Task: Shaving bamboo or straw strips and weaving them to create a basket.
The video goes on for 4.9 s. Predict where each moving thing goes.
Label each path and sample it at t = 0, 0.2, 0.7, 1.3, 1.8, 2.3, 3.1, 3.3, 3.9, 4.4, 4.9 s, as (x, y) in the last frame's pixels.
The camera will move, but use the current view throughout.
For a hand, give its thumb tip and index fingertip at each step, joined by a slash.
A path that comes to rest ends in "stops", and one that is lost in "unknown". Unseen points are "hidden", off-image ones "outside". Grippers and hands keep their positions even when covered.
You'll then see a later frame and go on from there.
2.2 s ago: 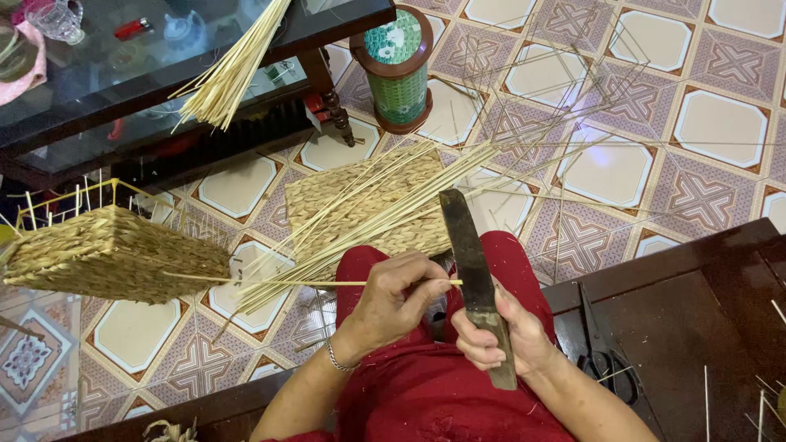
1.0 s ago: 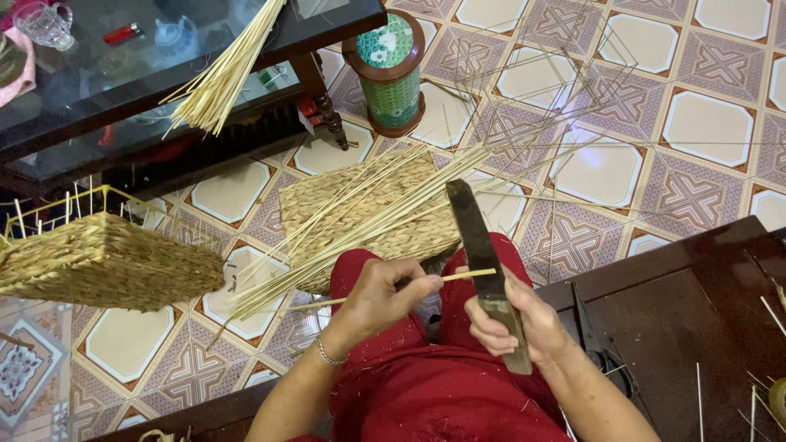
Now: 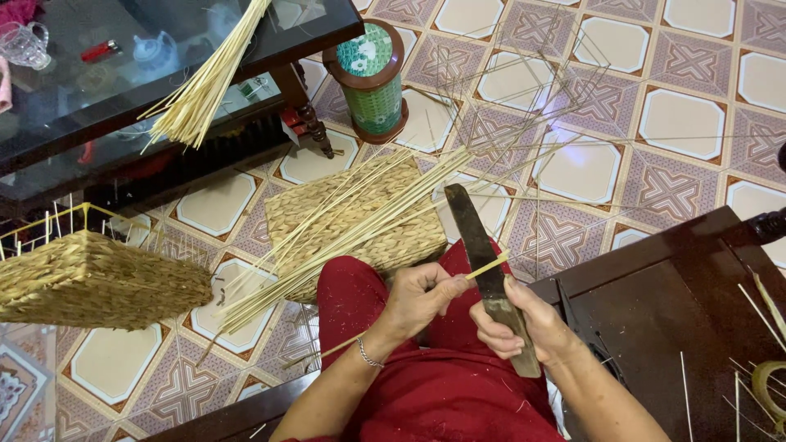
large knife with wooden handle: (490, 279) (477, 280) (469, 283) (515, 239) (564, 231) (455, 281) (446, 280) (458, 296) (471, 270) (486, 259) (508, 253)
long thin bamboo strip: (399, 311) (400, 309) (392, 307) (401, 263) (385, 269) (374, 238) (451, 258) (487, 276) (381, 234) (348, 262) (285, 284)
left hand: (460, 279)/(454, 295) (460, 279)/(450, 293) (474, 268)/(471, 259) (287, 267)/(302, 272) (185, 307)/(199, 311) (251, 260)/(269, 260) (357, 245)/(370, 237) (454, 259)/(437, 200) (404, 231)/(418, 240) (310, 264)/(326, 267) (253, 290)/(268, 290)
right hand: (508, 276)/(471, 287) (493, 279)/(463, 275) (482, 271)/(458, 265) (524, 229)/(508, 242) (576, 223)/(561, 236) (460, 269)/(430, 283) (455, 265)/(464, 308) (463, 279)/(477, 320) (475, 254)/(473, 281) (491, 248)/(467, 244) (512, 240)/(504, 256)

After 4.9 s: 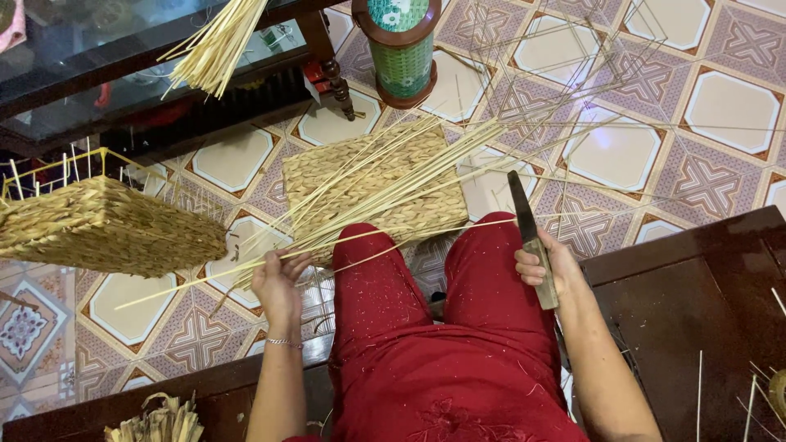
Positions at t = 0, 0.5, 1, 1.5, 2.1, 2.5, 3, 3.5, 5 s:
large knife with wooden handle: (531, 238) (483, 236) (436, 249) (438, 246) (454, 240) (456, 240) (427, 240) (452, 207) (489, 161)
long thin bamboo strip: (301, 249) (298, 245) (344, 239) (314, 228) (297, 259) (241, 277) (243, 274) (323, 250) (469, 294)
left hand: (269, 252)/(284, 253) (284, 243)/(295, 235) (292, 243)/(305, 234) (392, 215)/(401, 217) (316, 245)/(330, 247) (281, 255)/(296, 258) (285, 249)/(297, 249) (290, 256)/(310, 255) (425, 265)/(433, 274)
right hand: (537, 226)/(527, 241) (490, 226)/(461, 237) (441, 234)/(424, 249) (438, 231)/(423, 244) (455, 226)/(445, 240) (458, 227)/(442, 234) (432, 227)/(422, 246) (452, 201)/(438, 193) (475, 188)/(484, 143)

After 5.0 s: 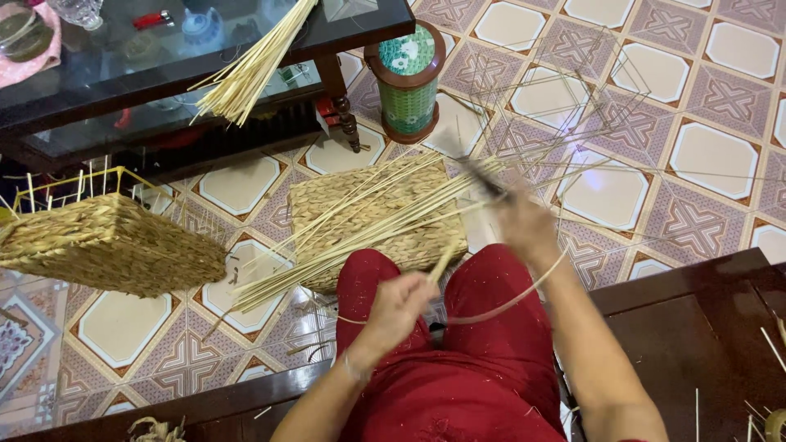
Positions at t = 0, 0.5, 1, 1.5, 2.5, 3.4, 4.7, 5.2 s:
large knife with wooden handle: (495, 190) (509, 234) (521, 211) (512, 219) (482, 240) (576, 243) (531, 252) (564, 253)
long thin bamboo strip: (473, 318) (419, 247) (359, 197) hidden hidden hidden hidden hidden
long thin bamboo strip: hidden hidden hidden (313, 298) (321, 277) (432, 278) (166, 289) (265, 264)
left hand: (431, 288)/(438, 297) (323, 226)/(325, 223) (290, 234)/(295, 233) (293, 257)/(294, 258) (340, 275)/(347, 262) (433, 283)/(439, 277) (185, 273)/(205, 261) (216, 265)/(231, 259)
right hand: (481, 215)/(491, 173) (508, 227)/(503, 229) (535, 199)/(513, 205) (522, 207)/(501, 214) (495, 237)/(467, 223) (601, 259)/(557, 230) (551, 255)/(504, 229) (587, 264)/(540, 228)

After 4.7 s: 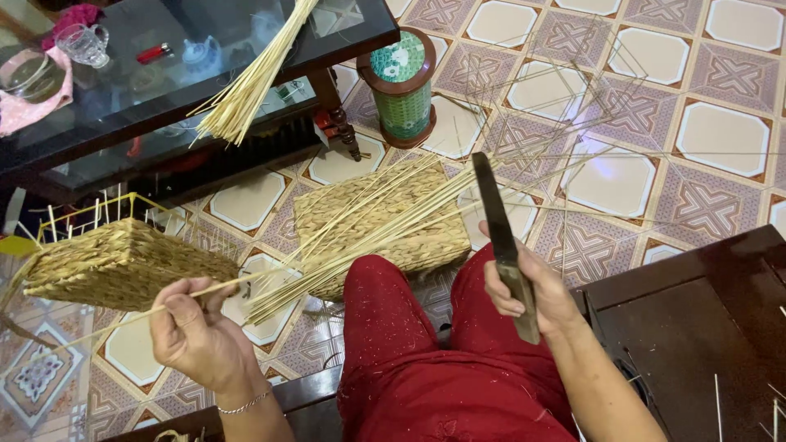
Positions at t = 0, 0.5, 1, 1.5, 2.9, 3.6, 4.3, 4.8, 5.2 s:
large knife with wooden handle: (505, 248) (534, 246) (506, 266) (508, 273) (493, 298) (491, 293) (487, 285) (477, 291) (502, 275)
long thin bamboo strip: (154, 311) (254, 281) (374, 266) (366, 280) (364, 271) (386, 282) (441, 281) (459, 286) (472, 267)
left hand: (171, 294)/(190, 282) (207, 285)/(220, 278) (385, 278)/(386, 271) (456, 272)/(458, 265) (462, 295)/(462, 287) (460, 298)/(460, 288) (452, 283)/(446, 281) (441, 288)/(432, 298) (445, 275)/(438, 277)
right hand: (522, 249)/(479, 228) (555, 254)/(511, 224) (527, 272)/(479, 250) (535, 276)/(477, 254) (524, 310)/(472, 295) (518, 311)/(483, 304) (506, 294)/(458, 281) (498, 299)/(452, 272) (511, 281)/(466, 268)

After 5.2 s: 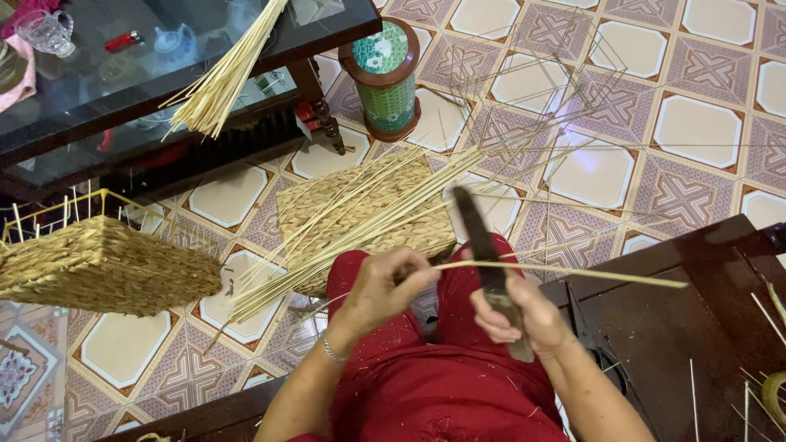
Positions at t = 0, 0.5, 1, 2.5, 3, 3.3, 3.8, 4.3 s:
large knife with wooden handle: (490, 271) (493, 268) (481, 283) (471, 263) (486, 264) (482, 270) (470, 271) (474, 269)
long thin bamboo strip: (461, 264) (462, 260) (438, 263) (396, 236) (473, 255) (461, 261) (474, 261) (473, 263)
left hand: (433, 272)/(427, 275) (429, 272)/(425, 277) (485, 263)/(474, 245) (391, 236)/(398, 231) (451, 261)/(454, 262) (451, 267)/(452, 272) (449, 267)/(449, 270) (436, 271)/(434, 272)
right hand: (499, 278)/(455, 265) (513, 271)/(462, 252) (490, 276)/(467, 256) (482, 258)/(457, 243) (506, 258)/(461, 250) (501, 263)/(456, 262) (490, 265)/(459, 283) (495, 266)/(448, 259)

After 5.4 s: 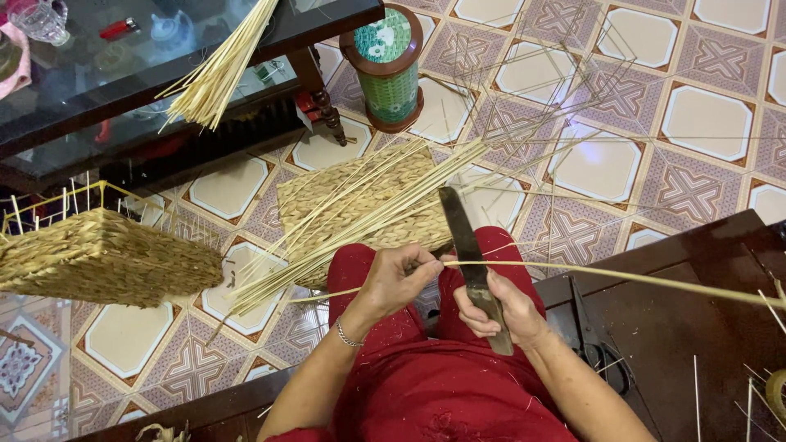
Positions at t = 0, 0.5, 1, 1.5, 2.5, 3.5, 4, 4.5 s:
large knife with wooden handle: (474, 270) (465, 272) (468, 273) (466, 272) (508, 164) (432, 205) (508, 157) (573, 120)
long thin bamboo strip: (504, 263) (503, 257) (515, 265) (521, 260) (464, 261) (431, 205) (445, 217) (438, 226)
left hand: (438, 266)/(434, 272) (439, 266)/(433, 271) (436, 269)/(433, 274) (439, 269)/(432, 276) (443, 273)/(449, 263) (423, 224)/(419, 218) (420, 252)/(420, 243) (359, 292)/(371, 278)
right hand: (492, 269)/(444, 258) (480, 268)/(443, 258) (488, 268)/(443, 266) (486, 269)/(445, 267) (516, 168)/(502, 162) (437, 227)/(452, 185) (512, 176)/(546, 124) (568, 140)/(609, 93)

